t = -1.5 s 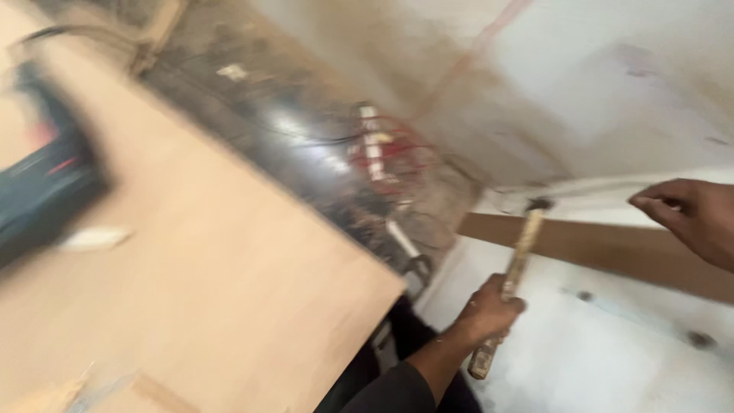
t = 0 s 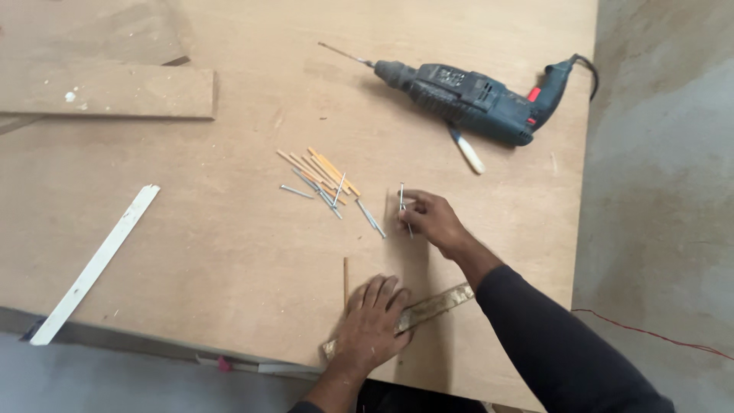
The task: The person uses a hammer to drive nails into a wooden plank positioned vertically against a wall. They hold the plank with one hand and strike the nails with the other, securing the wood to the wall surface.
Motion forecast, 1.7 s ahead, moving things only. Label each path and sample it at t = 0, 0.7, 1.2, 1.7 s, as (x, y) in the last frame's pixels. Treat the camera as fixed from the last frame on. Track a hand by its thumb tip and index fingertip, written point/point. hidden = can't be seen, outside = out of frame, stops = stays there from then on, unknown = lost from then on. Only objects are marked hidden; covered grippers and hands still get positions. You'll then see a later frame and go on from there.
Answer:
wooden-handled hammer: (417, 313) (420, 313) (416, 323) (477, 291)
small bunch of steel nails: (404, 206) (395, 226) (443, 251) outside
left hand: (412, 331)/(405, 291) (413, 328)/(403, 288) (415, 330)/(406, 284) (424, 255)/(427, 220)
right hand: (400, 213)/(397, 198) (393, 228)/(391, 221) (442, 250)/(441, 242) outside

